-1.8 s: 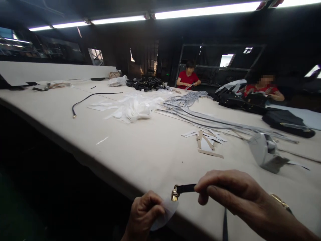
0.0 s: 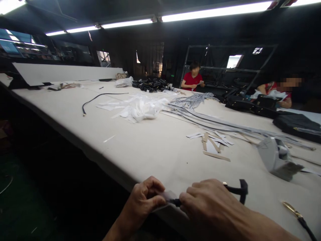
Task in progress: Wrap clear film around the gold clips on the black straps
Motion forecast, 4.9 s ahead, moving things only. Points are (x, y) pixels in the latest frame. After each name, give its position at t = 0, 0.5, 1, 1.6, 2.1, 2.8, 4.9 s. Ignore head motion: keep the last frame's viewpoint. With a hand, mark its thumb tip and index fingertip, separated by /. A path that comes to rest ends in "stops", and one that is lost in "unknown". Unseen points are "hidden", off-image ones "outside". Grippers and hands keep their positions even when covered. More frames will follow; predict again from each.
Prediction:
black strap with gold clips: (228, 189) (231, 198) (171, 199) (171, 200) (170, 199) (167, 201) (167, 152)
clear film sleeve: (166, 199) (163, 211) (160, 213) (160, 207) (163, 205) (159, 206) hidden
left hand: (165, 201)/(163, 194) (163, 205)/(164, 204) (164, 203)/(162, 206) (160, 198)/(158, 204) (159, 203)/(157, 209) (166, 211)/(166, 206) unknown
right hand: (189, 205)/(190, 213) (169, 204)/(171, 212) (179, 201)/(183, 209) (175, 205)/(177, 207) (172, 205)/(171, 206) (167, 205)/(173, 207) unknown

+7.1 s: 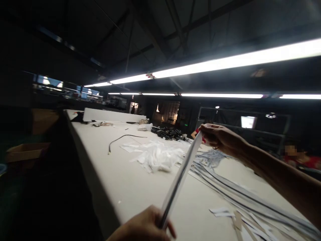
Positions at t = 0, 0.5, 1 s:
black strap with gold clips: (181, 178) (214, 202) (219, 178)
clear film sleeve: (182, 178) (214, 202) (219, 178)
right hand: (198, 126)/(201, 132) outside unknown

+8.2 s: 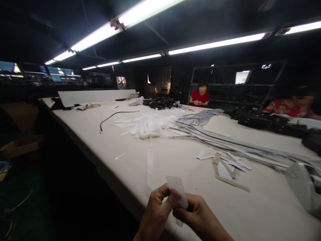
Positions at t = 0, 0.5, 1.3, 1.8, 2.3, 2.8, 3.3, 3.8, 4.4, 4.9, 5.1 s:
black strap with gold clips: hidden (198, 197) (210, 224) (170, 206) (201, 237) (183, 220) (185, 218) (180, 226) (179, 217) (179, 215) (172, 214)
clear film sleeve: (150, 181) (155, 180) (155, 197) (153, 208) (149, 223) (148, 224) (153, 187) (157, 221) (160, 215) (153, 215) (149, 218)
left hand: (179, 191)/(182, 198) (181, 198)/(176, 202) (156, 192)/(156, 205) (146, 207)/(147, 216) (156, 208)/(156, 213) (162, 205)/(162, 214) (162, 201)/(161, 210) (164, 197)/(163, 209) (169, 186)/(169, 196) (168, 185)/(167, 196) (165, 186)/(165, 195)
right hand: (172, 209)/(179, 218) (183, 204)/(179, 192) (188, 188)/(181, 187) (179, 203)/(173, 213) (176, 192)/(171, 201) (170, 205)/(163, 210) (171, 205)/(173, 211) (183, 190)/(184, 197) (208, 186)/(205, 185) (176, 191)/(179, 201) (178, 193)/(171, 200)

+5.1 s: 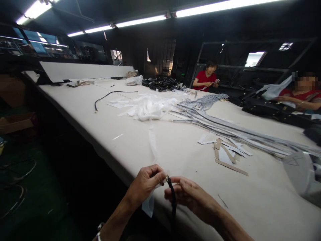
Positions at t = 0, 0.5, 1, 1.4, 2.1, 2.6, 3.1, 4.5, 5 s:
black strap with gold clips: (174, 199) (196, 237) (169, 211) (190, 207) (178, 200) (177, 203) (172, 210) hidden hidden
clear film sleeve: (148, 203) (128, 184) (135, 215) (136, 215) (134, 185) (138, 184) (134, 193) hidden hidden
left hand: (167, 173)/(165, 180) (163, 205)/(166, 203) (151, 197)/(148, 197) (150, 193)/(146, 199) (170, 211)/(174, 200) (172, 211)/(171, 201) (176, 218)/(178, 207) unknown
right hand: (181, 180)/(172, 185) (170, 200)/(176, 212) outside/(166, 213) (214, 206)/(184, 198) (180, 201)/(184, 211) (180, 201)/(187, 216) (179, 211)/(185, 220) unknown

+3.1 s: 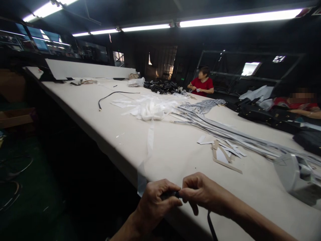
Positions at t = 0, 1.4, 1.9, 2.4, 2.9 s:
black strap with gold clips: (177, 195) hidden hidden (160, 190) (158, 188)
clear film sleeve: (142, 181) hidden hidden (148, 201) (146, 196)

